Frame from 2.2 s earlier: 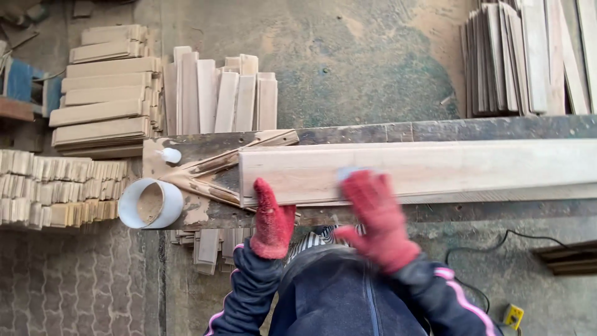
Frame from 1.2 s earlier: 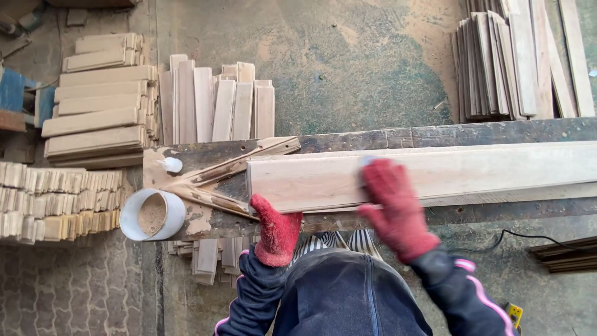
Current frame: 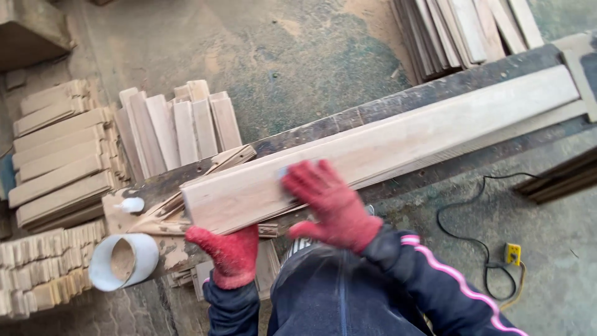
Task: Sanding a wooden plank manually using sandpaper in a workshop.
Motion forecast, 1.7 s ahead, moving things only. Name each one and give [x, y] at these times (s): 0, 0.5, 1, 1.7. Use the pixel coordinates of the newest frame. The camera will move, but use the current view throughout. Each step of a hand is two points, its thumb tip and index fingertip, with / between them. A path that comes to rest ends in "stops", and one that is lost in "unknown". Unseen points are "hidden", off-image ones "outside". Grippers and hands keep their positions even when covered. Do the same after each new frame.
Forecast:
long pale wooden plank: [384, 147] [352, 152] [359, 147] [337, 154]
small blue-grey sandpaper piece: [285, 175] [415, 120] [472, 109] [455, 116]
left hand: [185, 240]/[205, 189] [294, 203]/[273, 191] [292, 173]/[285, 170] [296, 172]/[286, 168]
right hand: [287, 238]/[283, 178] [405, 138]/[409, 122] [475, 135]/[472, 110] [457, 124]/[454, 119]

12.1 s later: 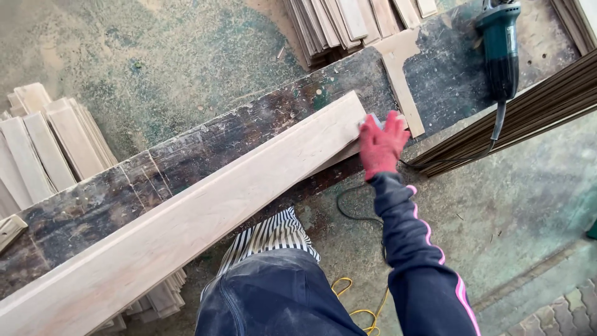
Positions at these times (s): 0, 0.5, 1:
small blue-grey sandpaper piece: [373, 122] [348, 136] [348, 130]
right hand: [363, 128]/[367, 117] [338, 147]/[343, 130] [351, 142]/[353, 124]

